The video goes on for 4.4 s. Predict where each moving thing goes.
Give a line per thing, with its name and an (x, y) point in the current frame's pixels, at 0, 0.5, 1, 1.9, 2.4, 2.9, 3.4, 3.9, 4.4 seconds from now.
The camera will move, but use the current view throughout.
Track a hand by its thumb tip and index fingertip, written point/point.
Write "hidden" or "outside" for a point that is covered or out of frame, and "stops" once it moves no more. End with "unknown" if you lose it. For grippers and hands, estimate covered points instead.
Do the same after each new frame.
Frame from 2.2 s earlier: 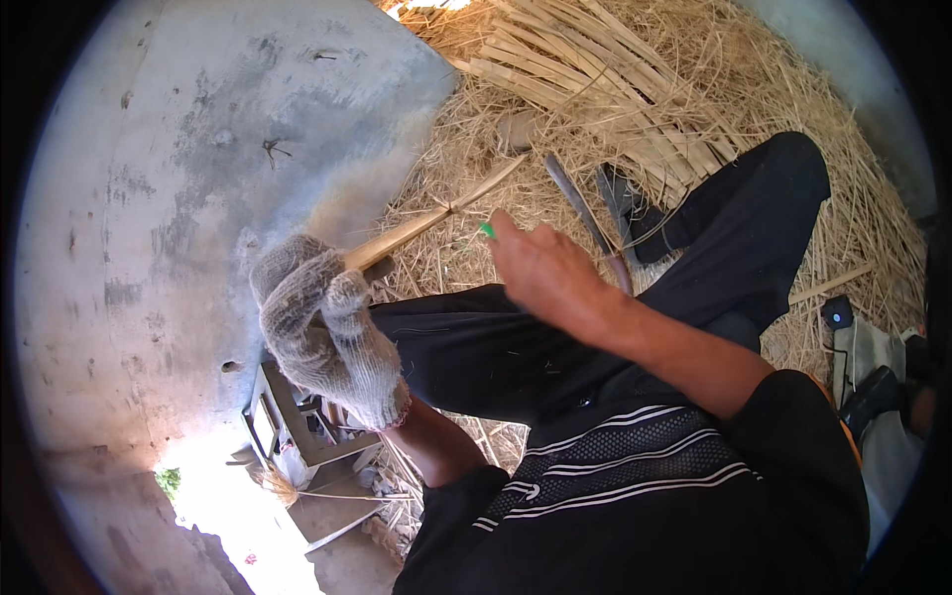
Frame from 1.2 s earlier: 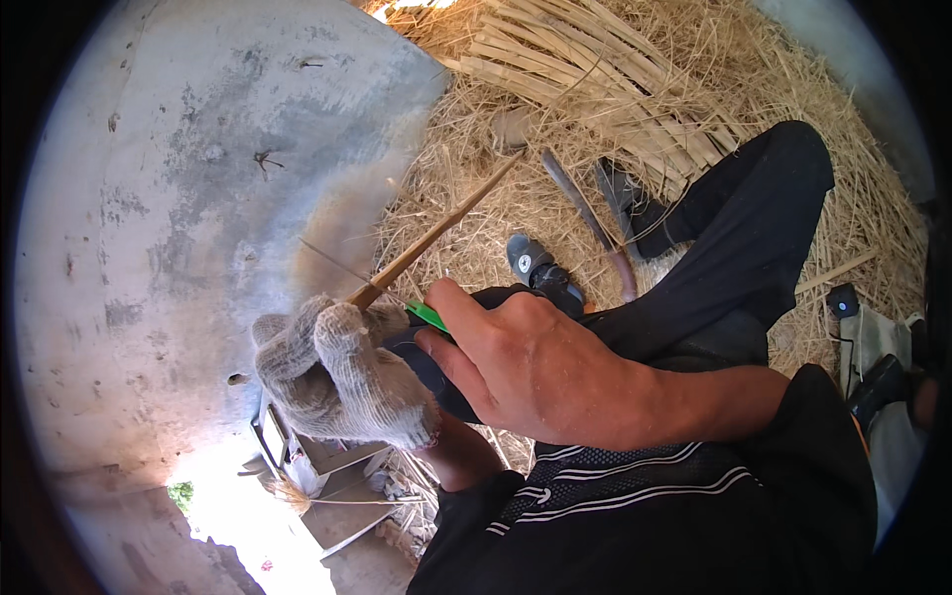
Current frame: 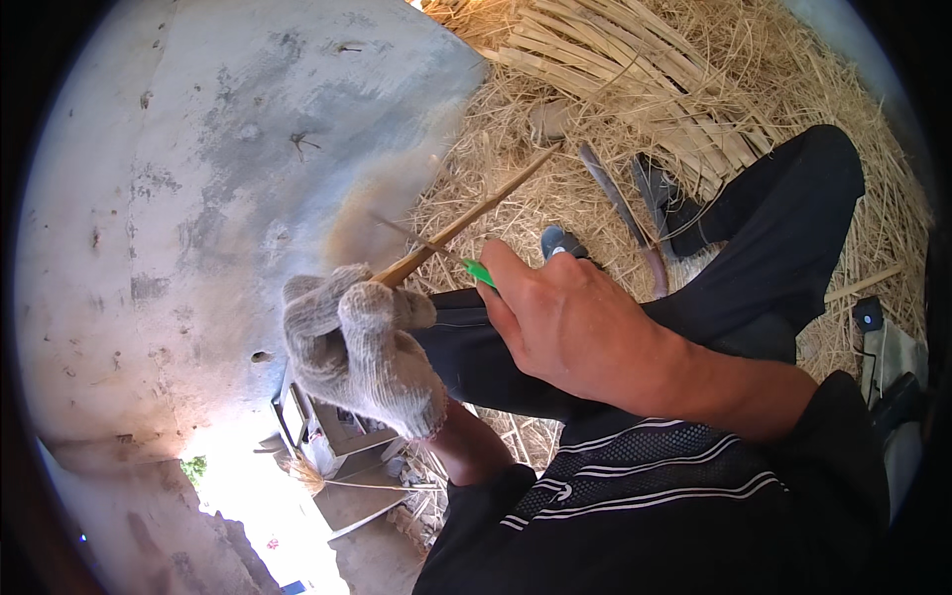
long bamboo strip: (461, 223) (455, 236) (459, 239) (497, 207) (487, 205) (477, 208) (479, 200) (491, 208) (479, 218)
green-handled knife: (473, 268) (445, 311) (434, 313) (545, 228) (470, 287) (495, 263) (528, 229) (473, 283) (444, 300)
left hand: (362, 286)/(360, 292) (389, 302)/(365, 296) (401, 296)/(367, 290) (411, 270)/(380, 273) (375, 265)/(367, 269) (371, 268)/(365, 272) (360, 259)/(356, 262) (361, 254)/(379, 283) (383, 285)/(390, 295)
right hand: (490, 300)/(509, 281) (456, 358)/(483, 332) (459, 346)/(482, 314) (557, 244)/(578, 234) (478, 322)/(493, 294) (500, 292)/(513, 267) (527, 249)/(539, 241) (495, 304)/(510, 281) (464, 342)/(475, 298)

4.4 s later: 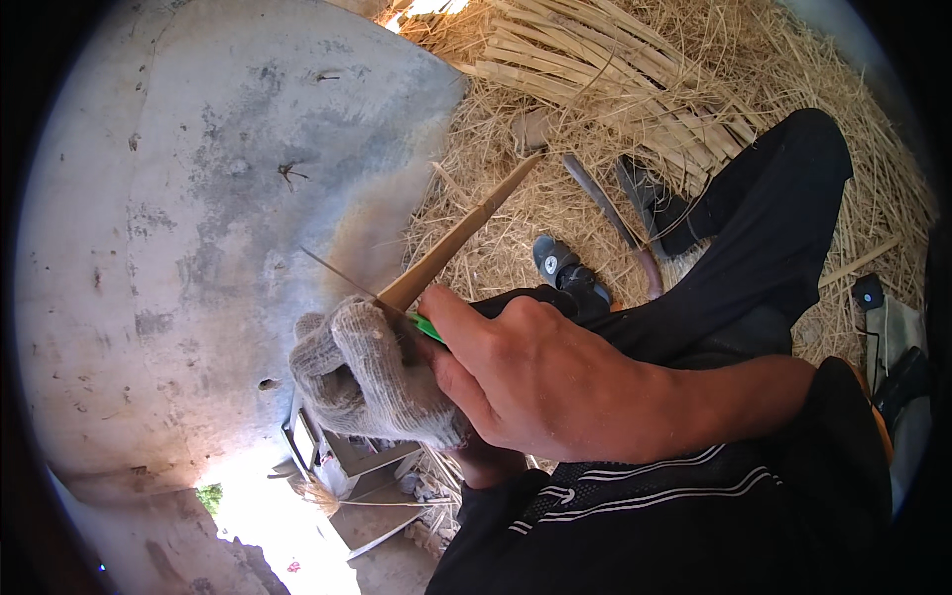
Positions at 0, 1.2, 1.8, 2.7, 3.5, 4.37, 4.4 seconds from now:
long bamboo strip: (452, 239) (415, 258) (439, 255) (449, 242) (481, 234) (354, 128) (352, 121)
green-handled knife: (421, 324) (528, 260) (461, 320) (486, 278) (540, 243) (580, 212) (589, 210)
left hand: (364, 312)/(373, 321) (349, 331)/(347, 320) (376, 330)/(372, 322) (370, 325)/(367, 307) (426, 311)/(393, 290) (223, 138)/(231, 122) (222, 119)/(230, 104)
right hand: (442, 363)/(450, 320) (515, 299)/(532, 281) (456, 339)/(486, 322) (487, 296)/(506, 285) (541, 265)/(555, 258) (563, 217)/(583, 235) (573, 219)/(592, 235)

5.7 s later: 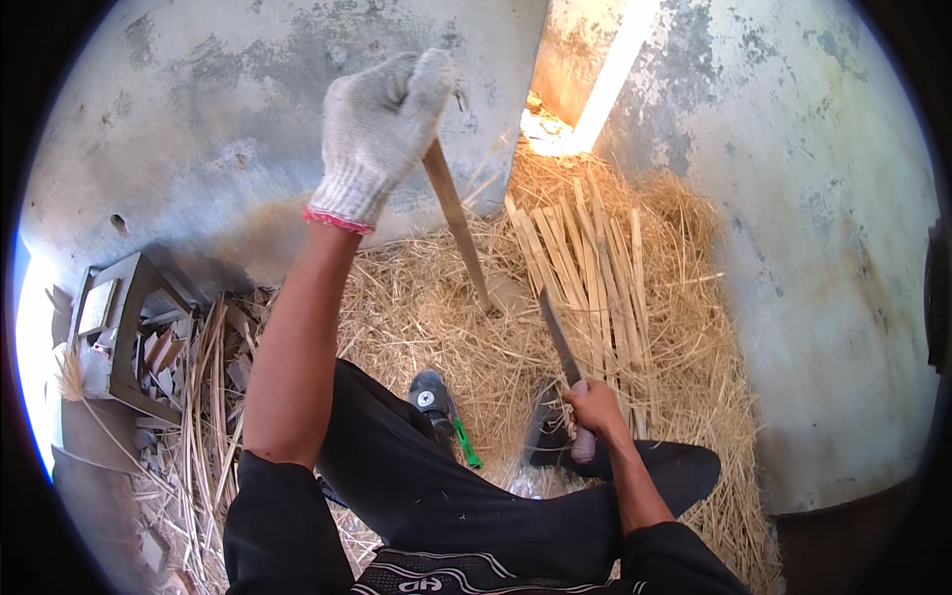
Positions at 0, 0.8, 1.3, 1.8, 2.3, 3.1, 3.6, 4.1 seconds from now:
long bamboo strip: (452, 211) (459, 236) (451, 235) (471, 249) (459, 249) (452, 250) (445, 242) (488, 250)
long wooden-handled machete: (567, 361) (504, 304) (500, 311) (508, 335) (509, 331) (512, 321) (513, 323) (534, 325)
left hand: (447, 62)/(425, 115) (436, 79)/(422, 116) (426, 88)/(412, 123) (408, 79)/(402, 122) (384, 86)/(383, 121) (367, 82)/(365, 103) (363, 78)/(368, 106) (440, 77)/(426, 120)
right hand: (563, 396)/(568, 398) (492, 396)/(521, 383) (473, 395)/(495, 392) (459, 393)/(485, 391) (458, 377)/(477, 381) (463, 366)/(481, 369) (466, 357)/(486, 359) (474, 364)/(491, 373)

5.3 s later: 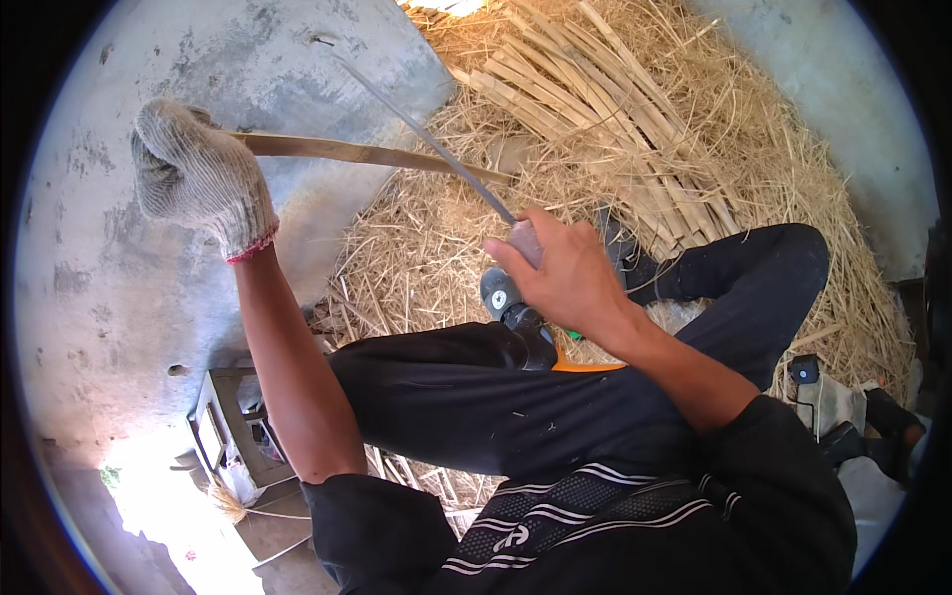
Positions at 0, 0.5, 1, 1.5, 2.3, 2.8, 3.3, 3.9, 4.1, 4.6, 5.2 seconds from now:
long bamboo strip: (361, 153) (372, 164) (367, 171) (374, 165) (356, 169) (337, 172) (341, 172) (330, 167) (331, 170) (327, 169) (348, 87)
long wooden-handled machete: (454, 164) (408, 207) (425, 203) (505, 215) (476, 193) (498, 186) (526, 199) (508, 184) (528, 208) (524, 193) (540, 165)
left hand: (157, 104)/(203, 123) (179, 110)/(203, 136) (160, 126)/(206, 138) (160, 120)/(207, 128) (155, 124)/(196, 127) (152, 129)/(187, 129) (150, 107)/(181, 104) (146, 126)/(174, 120) (147, 118)/(176, 114) (141, 131)/(173, 137) (136, 27)/(168, 45)
right hand: (495, 248)/(526, 246) (475, 277)/(503, 264) (487, 263)/(504, 253) (523, 246)/(536, 236) (526, 246)/(530, 230) (521, 239)/(533, 234) (537, 240)/(550, 239) (531, 241)/(543, 232) (557, 239)/(565, 230) (531, 225)/(551, 231) (547, 196)/(569, 209)

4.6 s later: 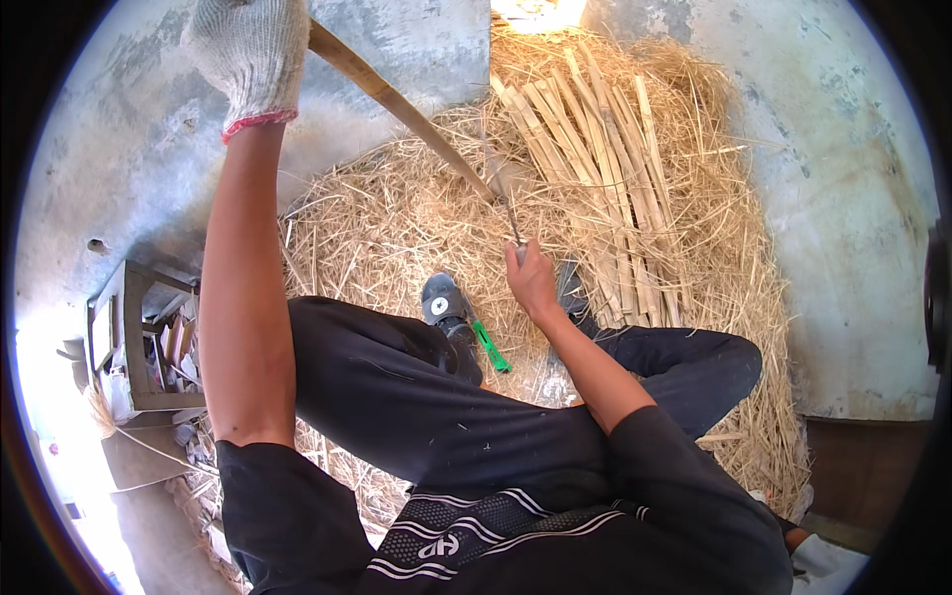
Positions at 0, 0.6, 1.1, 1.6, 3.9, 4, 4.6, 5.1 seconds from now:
long bamboo strip: (399, 106) (482, 45) (467, 42) (439, 43) hidden (402, 49) (412, 59) (402, 57)
long wooden-handled machete: (512, 219) (538, 200) (544, 214) (528, 188) (502, 163) (500, 160) (520, 184) (503, 158)
right hand: (506, 250)/(519, 263) (534, 231)/(545, 250) (545, 248)/(555, 261) (523, 217)/(535, 233) (490, 205)/(504, 221) (495, 206)/(508, 223) (512, 215)/(520, 227) (497, 199)/(504, 216)

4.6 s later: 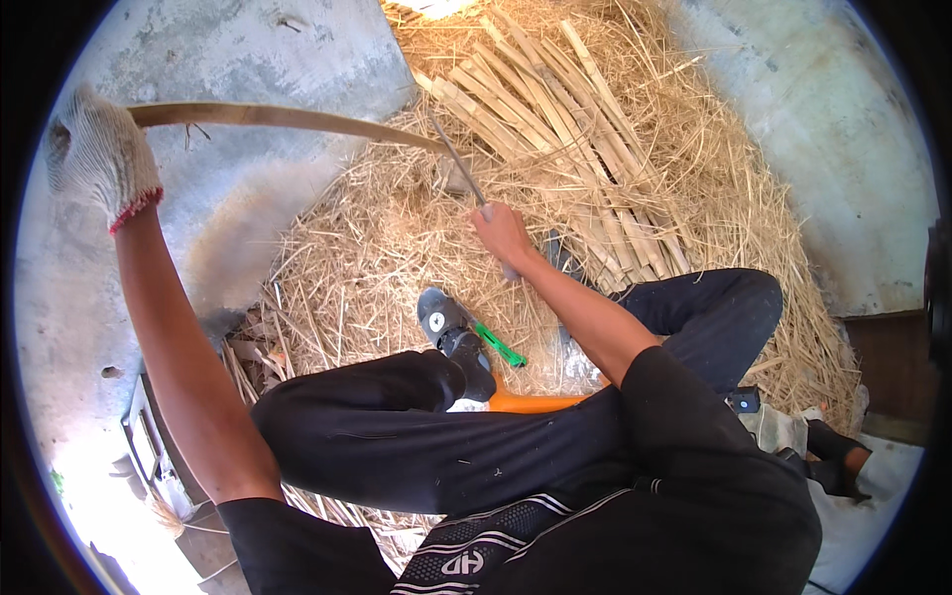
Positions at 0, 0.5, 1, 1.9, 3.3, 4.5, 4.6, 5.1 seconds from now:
long bamboo strip: (286, 118) (279, 118) (281, 139) (280, 115) (300, 118) (286, 110) (279, 120) (276, 136)
long wooden-handled machete: (469, 178) (438, 162) (423, 175) (447, 163) (477, 182) (476, 188) (473, 189) (460, 190)
right hand: (471, 214)/(485, 221) (445, 208)/(461, 220) (447, 213)/(461, 216) (443, 215)/(458, 222) (474, 213)/(480, 216) (485, 225)/(497, 229) (484, 221)/(494, 228) (459, 211)/(470, 210)

